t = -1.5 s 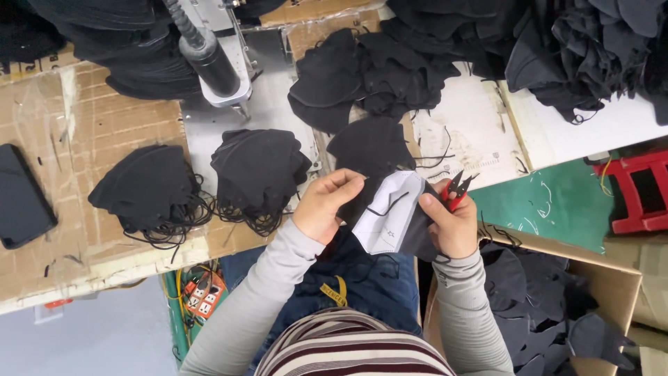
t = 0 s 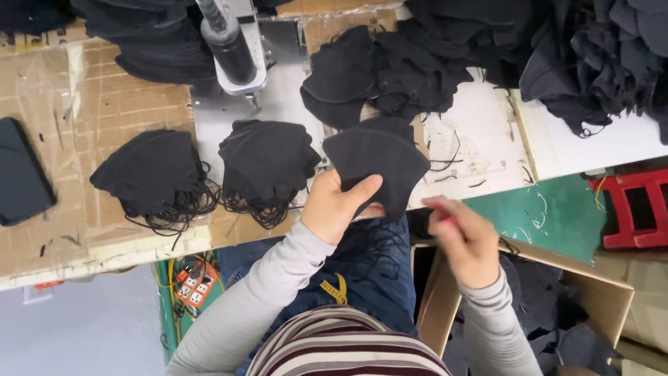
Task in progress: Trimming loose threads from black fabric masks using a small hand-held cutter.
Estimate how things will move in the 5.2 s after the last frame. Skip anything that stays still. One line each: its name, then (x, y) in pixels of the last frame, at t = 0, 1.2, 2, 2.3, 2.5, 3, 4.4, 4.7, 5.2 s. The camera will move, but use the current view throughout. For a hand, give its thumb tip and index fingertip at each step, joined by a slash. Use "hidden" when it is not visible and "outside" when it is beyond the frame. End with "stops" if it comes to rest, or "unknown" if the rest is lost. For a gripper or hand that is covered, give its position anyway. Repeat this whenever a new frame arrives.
red-handled thread cutter: (445, 221) (467, 201) (425, 122) (464, 151) (463, 186) (398, 199) (493, 192) (422, 158) (432, 146)
black fabric mask: (378, 167) (295, 162) (259, 161) (259, 161) (259, 161) (259, 161) (259, 161) hidden hidden
black fabric mask: (386, 125) (386, 125) (373, 140) (373, 134) (374, 125) (398, 138) (365, 155) (278, 155) (271, 159)
black fabric mask: hidden hidden hidden hidden hidden hidden hidden (381, 148) (394, 132)
left hand: (376, 182)/(382, 170) (309, 174)/(311, 167) (366, 180)/(340, 143) (360, 152)/(359, 155) (356, 144)/(360, 148) (379, 154)/(373, 164) (327, 166)/(327, 162) (266, 165)/(232, 138) (311, 174)/(306, 157)
right hand: (444, 217)/(436, 197) (447, 204)/(453, 184) (402, 128)/(414, 130) (459, 153)/(439, 142) (467, 188)/(450, 172) (391, 204)/(400, 179) (479, 198)/(481, 182) (410, 157)/(420, 149) (423, 143)/(424, 147)

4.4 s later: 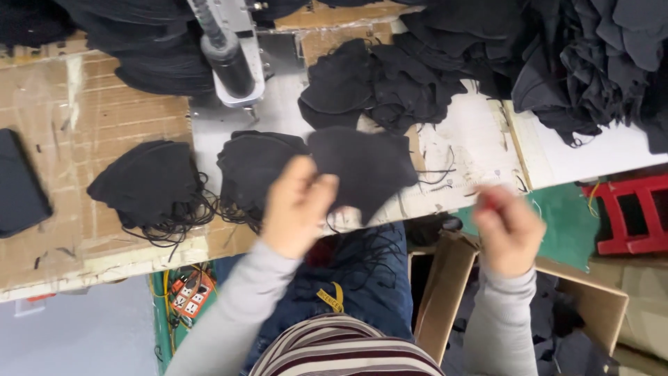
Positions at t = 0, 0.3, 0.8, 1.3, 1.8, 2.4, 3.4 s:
red-handled thread cutter: (487, 203) (417, 169) (427, 156) (442, 172) (419, 213) (411, 212) (453, 192)
black fabric mask: (362, 168) (276, 167) (269, 173) stops
black fabric mask: hidden (378, 158) (390, 142) (406, 136) (409, 149) (408, 152) (345, 140)
left hand: (324, 178)/(324, 174) (264, 177)/(230, 150) (308, 186)/(304, 169) (384, 143)/(389, 133) (385, 157)/(390, 143) (388, 162)/(394, 149) (312, 154)/(311, 134)
right hand: (474, 209)/(475, 193) (405, 167)/(415, 159) (418, 154)/(419, 157) (423, 180)/(418, 177) (418, 217)/(420, 194) (401, 217)/(411, 191) (433, 194)/(420, 190)

